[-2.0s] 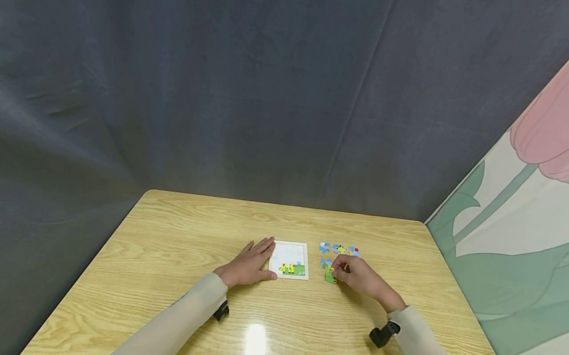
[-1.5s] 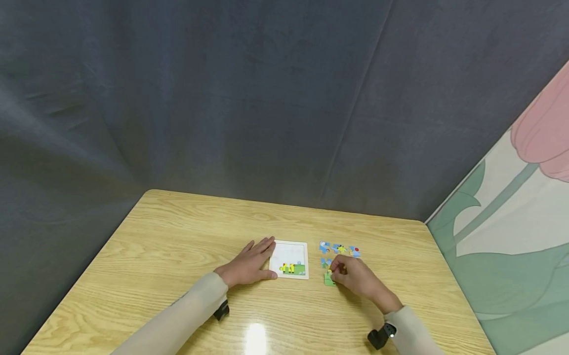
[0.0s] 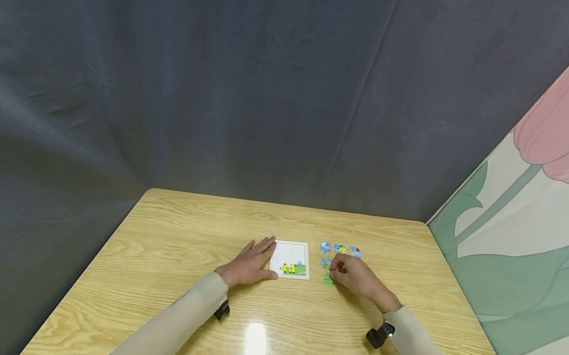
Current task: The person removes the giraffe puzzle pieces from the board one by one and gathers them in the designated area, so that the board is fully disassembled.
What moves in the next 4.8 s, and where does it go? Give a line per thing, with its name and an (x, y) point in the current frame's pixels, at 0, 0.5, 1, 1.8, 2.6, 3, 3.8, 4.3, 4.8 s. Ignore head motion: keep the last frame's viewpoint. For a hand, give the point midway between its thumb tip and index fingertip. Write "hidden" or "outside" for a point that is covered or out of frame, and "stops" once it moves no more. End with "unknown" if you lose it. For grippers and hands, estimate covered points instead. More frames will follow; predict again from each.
right hand: (337, 274) (327, 269) (307, 266) (291, 271) (290, 272) (290, 271) (289, 272) (290, 270) (293, 268)

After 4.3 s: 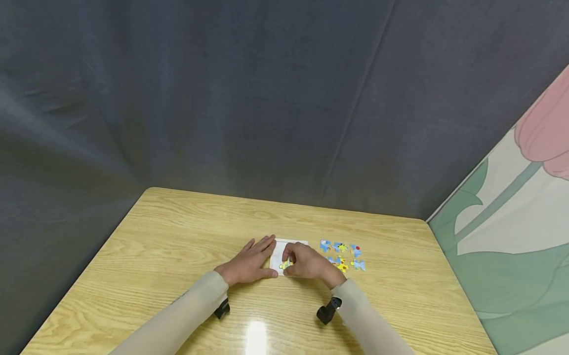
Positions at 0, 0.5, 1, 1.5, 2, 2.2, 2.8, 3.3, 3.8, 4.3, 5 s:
puzzle piece with yellow giraffe legs: (286, 264) (286, 265) (286, 266) (287, 264) (292, 263) (294, 263) (306, 263) (318, 264) (329, 265) (341, 265) (354, 265)
right hand: (291, 269) (293, 266) (294, 267) (295, 265) (300, 264) (302, 264) (316, 264) (327, 265) (338, 266) (349, 266) (362, 267)

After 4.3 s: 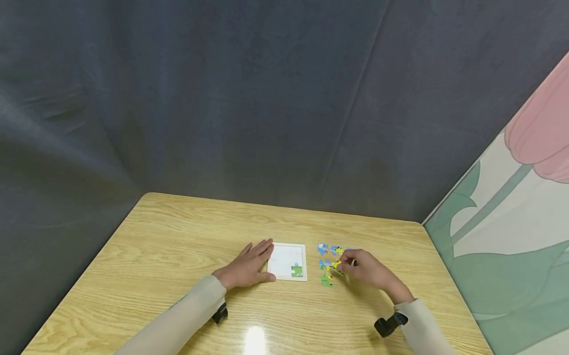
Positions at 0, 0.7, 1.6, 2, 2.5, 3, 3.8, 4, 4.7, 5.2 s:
puzzle piece with yellow giraffe legs: (338, 267) (351, 267) (345, 279) (344, 281) stops
right hand: (346, 269) (359, 269) (354, 280) (352, 282) (353, 283) (352, 284) (352, 283) (353, 281) (342, 275) (330, 269)

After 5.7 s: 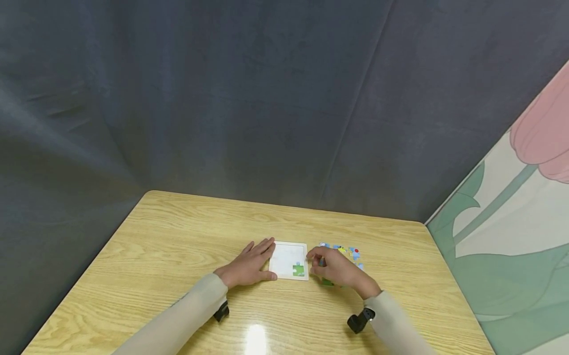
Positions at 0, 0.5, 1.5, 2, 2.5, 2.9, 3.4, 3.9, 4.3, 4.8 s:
green puzzle piece with blue tab: (299, 269) (298, 268) (298, 268) (300, 265) (299, 266) (300, 268) (307, 269) (321, 269) (330, 270) (345, 273)
right hand: (314, 265) (301, 266) (302, 271) (301, 269) (301, 270) (302, 267) (309, 266) (323, 266) (333, 267) (346, 270)

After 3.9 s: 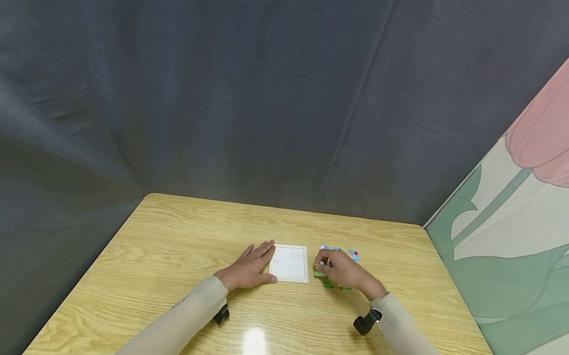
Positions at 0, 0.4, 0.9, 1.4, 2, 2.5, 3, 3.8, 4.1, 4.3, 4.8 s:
green puzzle piece with blue tab: (320, 271) (330, 272) (344, 275) (354, 278) (362, 282) (364, 282) (363, 283) (363, 283) (363, 283) (362, 283) hidden
right hand: (323, 268) (333, 269) (346, 272) (357, 275) (364, 278) (365, 283) stops

